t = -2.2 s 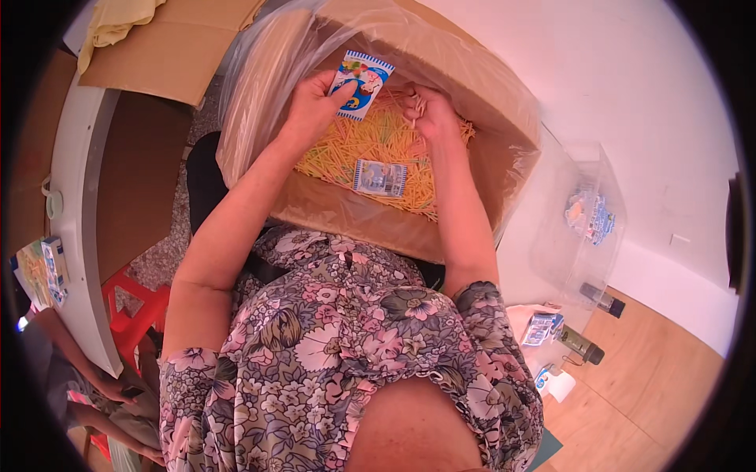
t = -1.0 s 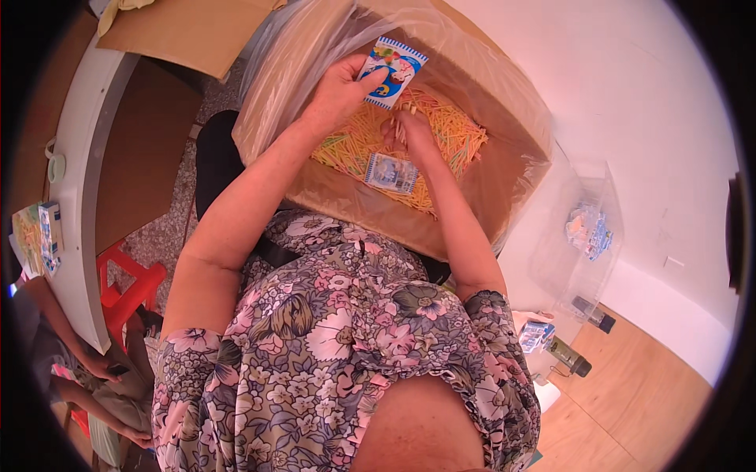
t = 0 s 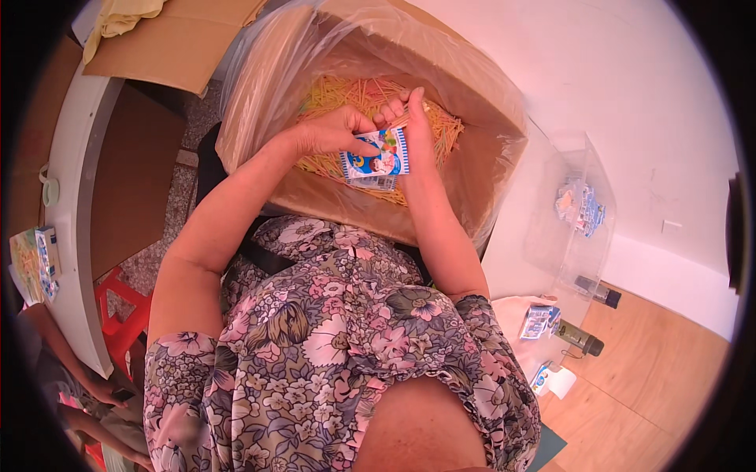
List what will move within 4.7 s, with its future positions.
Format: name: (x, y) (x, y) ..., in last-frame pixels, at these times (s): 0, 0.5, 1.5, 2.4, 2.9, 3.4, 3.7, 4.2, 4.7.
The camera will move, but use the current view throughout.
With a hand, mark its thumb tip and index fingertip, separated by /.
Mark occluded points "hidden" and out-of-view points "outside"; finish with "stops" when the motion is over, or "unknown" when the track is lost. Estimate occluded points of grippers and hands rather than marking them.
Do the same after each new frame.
blue and white candy packet: (376, 153) (380, 155) (351, 76) (354, 77) (388, 148) (387, 175) (405, 157) (401, 151) (401, 148)
bunch of thin candy sticks: (413, 107) (450, 124) hidden (395, 90) (419, 114) (412, 133) (427, 151) (450, 181) (429, 198)
left hand: (376, 157)/(378, 155) (376, 157)/(381, 156) (348, 72)/(357, 66) (352, 73)/(358, 69) (389, 148)/(396, 146) (397, 169)/(400, 167) (404, 158)/(407, 159) (397, 145)/(397, 149) (395, 142)/(396, 143)
right hand: (423, 86)/(405, 102) (449, 107)/(431, 121) (334, 143)/(338, 134) (393, 76)/(387, 76) (409, 95)/(390, 98) (393, 127)/(399, 129) (425, 156)/(429, 158) (444, 158)/(447, 170) (422, 183)/(428, 190)

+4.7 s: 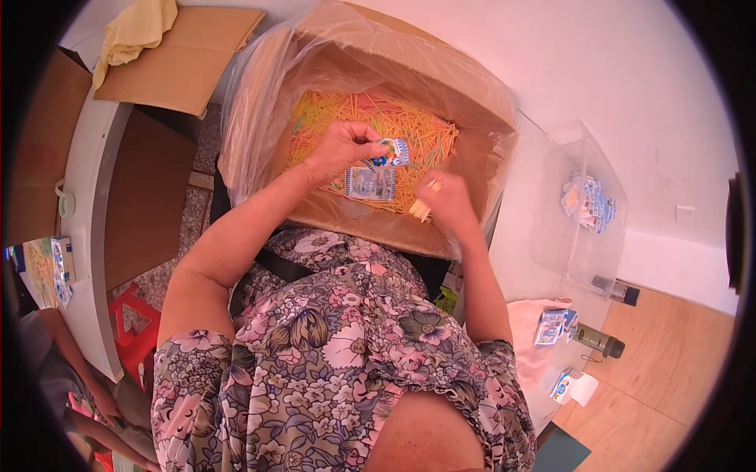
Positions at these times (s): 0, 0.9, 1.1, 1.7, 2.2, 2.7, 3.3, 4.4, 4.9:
blue and white candy packet: (390, 153) (396, 147) (383, 123) (75, 130) (309, 97) (551, 279) (552, 323) (547, 327) (547, 327)
blue and white candy packet: (371, 183) (371, 183) (371, 183) (371, 183) (371, 183) (371, 183) (371, 183) (384, 188) (321, 108)
bunch of thin candy sticks: (424, 202) (403, 137) (394, 107) hidden hidden hidden hidden hidden hidden
left hand: (383, 148)/(385, 149) (385, 136)/(393, 144) (370, 113)/(385, 120) (61, 142)/(65, 125) (298, 121)/(302, 87) (382, 182)/(393, 173) (366, 172)/(366, 154) (378, 190)/(384, 179) (325, 111)/(332, 108)
right hand: (416, 187)/(422, 193) (413, 116)/(411, 116) (433, 129)/(417, 127) (422, 160)/(414, 162) (391, 161)/(401, 128) (567, 285)/(573, 277) (577, 304)/(586, 302) (418, 202)/(427, 189) (381, 136)/(391, 141)

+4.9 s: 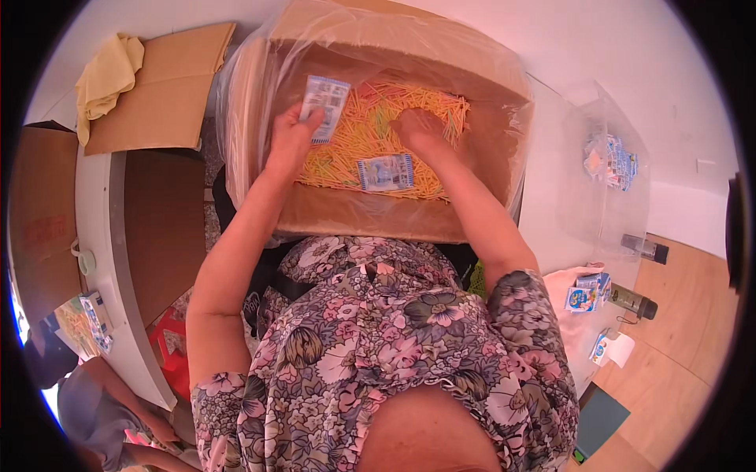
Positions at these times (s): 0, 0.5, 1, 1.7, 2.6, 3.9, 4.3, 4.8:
blue and white candy packet: (324, 109) (335, 98) (332, 99) (330, 96) (327, 97) (428, 202) (429, 200) (418, 159)
bunch of thin candy sticks: hidden (402, 101) (396, 93) (388, 112) (406, 84) (441, 159) (422, 167) (435, 207)
left hand: (328, 112)/(335, 107) (334, 102)/(342, 99) (332, 102)/(339, 99) (329, 99)/(338, 96) (328, 100)/(334, 97) (425, 198)/(428, 193) (423, 198)/(423, 192) (416, 162)/(423, 155)
right hand: (393, 124)/(404, 127) (408, 115)/(413, 115) (393, 77)/(386, 79) (385, 116)/(396, 110) (391, 76)/(386, 81) (414, 160)/(402, 129) (421, 154)/(420, 146) (426, 195)/(432, 195)

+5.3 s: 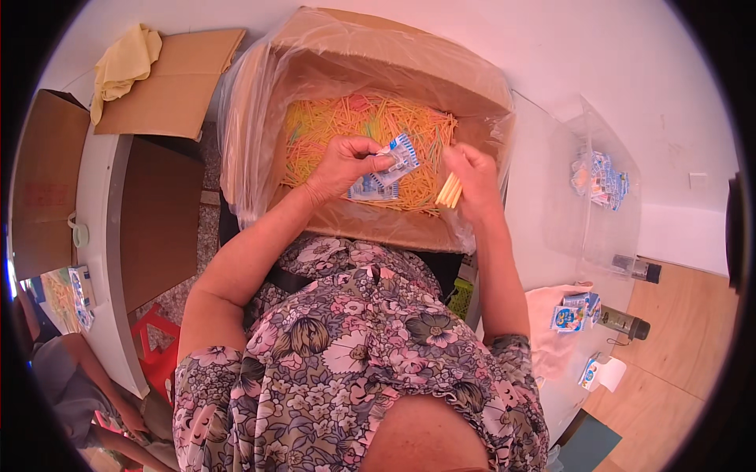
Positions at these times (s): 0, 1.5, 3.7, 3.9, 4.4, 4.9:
blue and white candy packet: (393, 160) (572, 308) (566, 310) stops
blue and white candy packet: (373, 189) (372, 183) (348, 109) stops
bunch of thin candy sticks: hidden hidden hidden hidden (423, 124) (421, 101)
left hand: (388, 161)/(390, 162) (371, 181)/(370, 163) (347, 114)/(354, 111) stops
right hand: (442, 152)/(447, 170) (580, 306)/(592, 300) (399, 118)/(407, 117) (397, 139)/(408, 136) (413, 116)/(408, 121) (408, 94)/(406, 101)

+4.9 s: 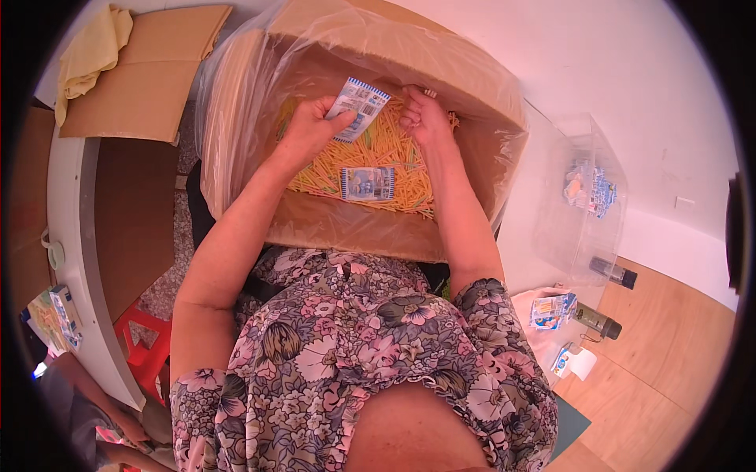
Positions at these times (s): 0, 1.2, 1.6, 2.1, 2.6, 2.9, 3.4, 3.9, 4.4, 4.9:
blue and white candy packet: (356, 109) (401, 163) (411, 171) (445, 182) (547, 315) (547, 308) stops
blue and white candy packet: (367, 184) (367, 184) (367, 184) (367, 184) (367, 184) (367, 184) (373, 183) (370, 183) (375, 186) (379, 153)
bunch of thin candy sticks: (425, 98) (491, 182) (462, 172) hidden hidden hidden hidden hidden hidden hidden
left hand: (354, 116)/(361, 112) (395, 176)/(395, 171) (404, 182)/(408, 175) (438, 187)/(442, 183) (363, 182)/(363, 158) (355, 179)/(359, 163) (356, 175)/(362, 168) (349, 173)/(359, 164) (360, 186)/(359, 183) (366, 153)/(364, 156)
right hand: (413, 89)/(409, 96) (488, 148)/(485, 168) (448, 144)/(446, 164) (457, 193)/(467, 169) (557, 317)/(564, 312) (569, 294)/(583, 293) (476, 234)/(482, 224) (412, 197)/(418, 172) (398, 202)/(406, 177) (436, 132)/(438, 133)

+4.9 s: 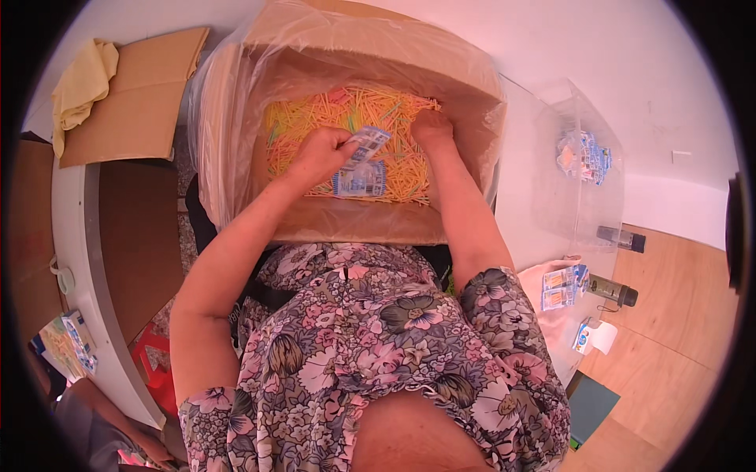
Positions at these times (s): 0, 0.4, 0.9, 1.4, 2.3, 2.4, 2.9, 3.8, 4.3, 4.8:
blue and white candy packet: (365, 146) (343, 128) (347, 126) (345, 122) (340, 112) (338, 111) (366, 163) (437, 215) (434, 226) (419, 222)
bunch of thin candy sticks: hidden hidden (428, 114) (429, 103) (409, 99) (410, 91) (380, 124) (444, 138) (464, 145) (428, 148)
left hand: (353, 148)/(351, 151) (346, 128)/(349, 133) (345, 128)/(349, 132) (342, 126)/(348, 128) (338, 115)/(344, 117) (337, 114)/(344, 116) (364, 160)/(366, 163) (415, 180)/(412, 180) (413, 186)/(412, 187) (404, 181)/(402, 183)
right hand: (420, 121)/(423, 122) (422, 132)/(425, 135) (420, 119)/(416, 126) (415, 98)/(414, 101) (398, 84)/(401, 90) (394, 84)/(399, 91) (378, 96)/(377, 105) (450, 111)/(441, 133) (468, 120)/(455, 138) (414, 142)/(399, 153)

